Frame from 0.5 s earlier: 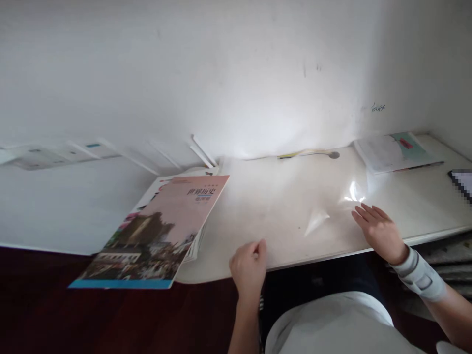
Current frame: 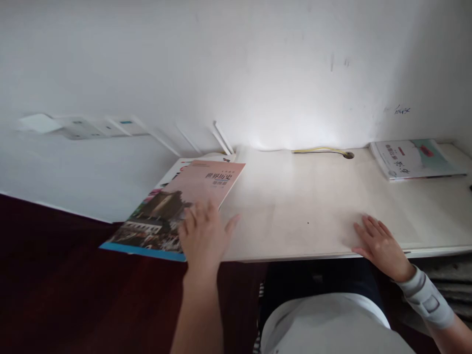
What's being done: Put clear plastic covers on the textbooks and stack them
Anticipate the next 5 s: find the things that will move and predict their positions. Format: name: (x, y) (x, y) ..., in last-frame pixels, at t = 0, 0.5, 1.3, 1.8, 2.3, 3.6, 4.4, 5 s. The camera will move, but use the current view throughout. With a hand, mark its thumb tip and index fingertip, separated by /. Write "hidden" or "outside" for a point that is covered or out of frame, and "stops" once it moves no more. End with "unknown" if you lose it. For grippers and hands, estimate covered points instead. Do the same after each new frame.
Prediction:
clear plastic book cover: (313, 202) (315, 203) (315, 200) (313, 199) (313, 199) (313, 199) (304, 197) (314, 193)
pink world history textbook: (184, 205) (240, 205) (300, 206) (301, 206) (301, 205) (301, 205) (315, 203) (320, 203)
right hand: (354, 249)/(355, 227) (353, 244)/(352, 228) (352, 242)/(350, 229) (329, 247)/(326, 231) (329, 246)/(328, 231) (350, 224)/(352, 210) (386, 227)/(376, 216) (392, 220)/(389, 213)

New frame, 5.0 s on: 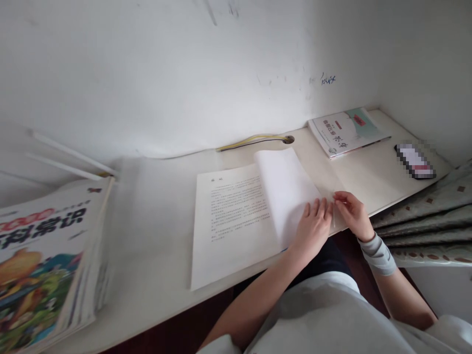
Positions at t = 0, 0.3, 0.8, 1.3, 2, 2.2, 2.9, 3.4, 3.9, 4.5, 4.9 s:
pink world history textbook: (258, 210) (260, 209) (265, 211) (266, 209) (270, 210) (272, 212) (274, 211) (275, 210) (277, 211) (283, 209) (289, 208)
left hand: (325, 219)/(331, 205) (325, 222)/(333, 209) (330, 226)/(336, 215) (301, 207)/(300, 190) (293, 243)/(306, 223) (296, 237)/(309, 222) (302, 233)/(312, 220) (304, 230)/(315, 220) (308, 231)/(317, 223) (318, 234)/(326, 225) (273, 233)/(265, 209)
right hand: (337, 203)/(335, 195) (340, 202)/(337, 195) (340, 202)/(338, 193) (328, 213)/(323, 196) (341, 202)/(341, 191) (340, 204)/(339, 192) (342, 205)/(339, 193) (342, 205)/(339, 193) (342, 205)/(340, 193) (343, 205)/(341, 192) (331, 206)/(326, 193)

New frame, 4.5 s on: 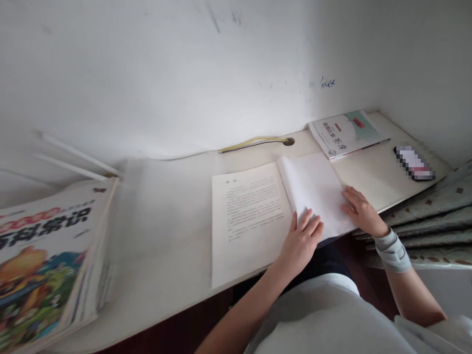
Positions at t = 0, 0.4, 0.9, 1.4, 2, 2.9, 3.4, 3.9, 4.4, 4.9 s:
clear plastic book cover: (229, 216) (233, 214) (230, 216) (228, 217) (224, 221) (201, 224) (187, 230) (214, 227) (244, 213) (236, 213)
pink world history textbook: (283, 209) (289, 208) (285, 215) (285, 215) (283, 219) (262, 224) (276, 220) (302, 204) (309, 203) (317, 199)
left hand: (318, 234)/(326, 226) (273, 232)/(265, 209) (229, 248)/(207, 232) (218, 250)/(205, 236) (221, 256)/(216, 236) (192, 252)/(191, 236) (228, 231)/(235, 232) (261, 178)/(274, 183) (257, 230)/(252, 216) (258, 235)/(247, 219)
right hand: (343, 205)/(340, 193) (331, 206)/(326, 194) (313, 223)/(307, 212) (344, 206)/(339, 198) (361, 215)/(368, 210) (287, 214)/(278, 199) (308, 230)/(304, 219) (341, 203)/(324, 193) (318, 197)/(314, 179) (283, 211)/(280, 195)

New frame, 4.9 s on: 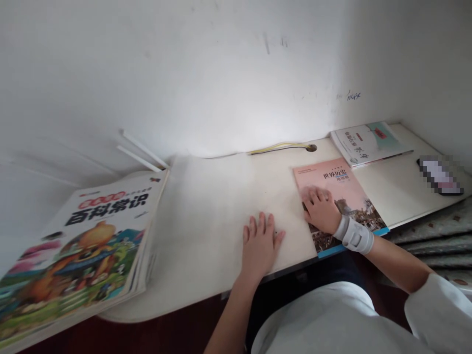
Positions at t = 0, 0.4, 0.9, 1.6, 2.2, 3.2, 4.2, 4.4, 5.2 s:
pink world history textbook: (339, 204) (331, 205) (332, 203) (329, 204) (329, 202) (323, 193) (322, 195) (315, 196) (310, 202)
left hand: (281, 233)/(271, 217) (276, 235)/(268, 221) (300, 207)/(297, 194) (324, 243)/(308, 211) (320, 256)/(309, 222) (322, 239)/(315, 217) (275, 215)/(283, 207) (274, 225)/(267, 212) (267, 238)/(260, 221)
right hand: (306, 212)/(302, 197) (318, 195)/(315, 188) (363, 189)/(357, 184) (361, 200)/(357, 187) (366, 205)/(360, 192) (365, 200)/(360, 189) (306, 230)/(296, 208) (296, 245)/(283, 230) (281, 250)/(272, 235)

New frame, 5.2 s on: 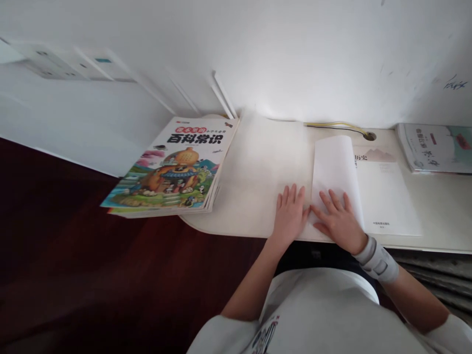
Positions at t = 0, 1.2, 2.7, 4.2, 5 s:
left hand: (306, 207)/(304, 190) (302, 211)/(309, 197) (337, 241)/(339, 229) (304, 215)/(295, 197) (291, 205)/(293, 208)
right hand: (316, 222)/(312, 206) (312, 226)/(303, 218) (331, 154)/(331, 142) (318, 233)/(316, 203) (308, 223)/(313, 195)

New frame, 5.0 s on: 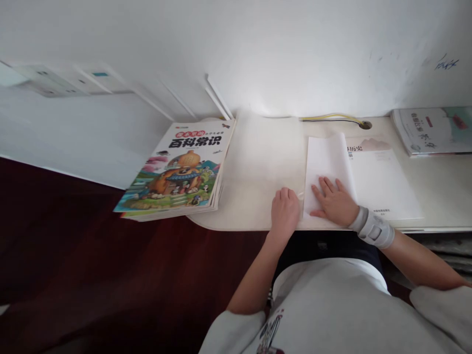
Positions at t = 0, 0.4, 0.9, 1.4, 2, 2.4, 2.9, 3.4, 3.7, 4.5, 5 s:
pink world history textbook: (355, 181) (354, 180) (350, 181) (352, 182) (350, 183) (346, 180) (345, 182) (341, 183) (345, 183) (343, 183) (339, 184)
left hand: (293, 197)/(294, 200) (293, 197)/(294, 201) (309, 206)/(312, 201) (312, 211)/(313, 200) (311, 212)/(312, 202) (314, 213)/(312, 202) (335, 227)/(331, 219) (320, 226)/(325, 223) (329, 222)/(333, 220) (329, 226)/(334, 224) (318, 226)/(322, 225)
right hand: (310, 213)/(313, 186) (309, 224)/(310, 196) (314, 204)/(310, 189) (304, 160)/(301, 150) (315, 148)/(313, 148) (339, 195)/(344, 169) (335, 197)/(339, 172) (333, 204)/(328, 181) (330, 148)/(331, 136) (318, 144)/(319, 144) (315, 135)/(316, 140)

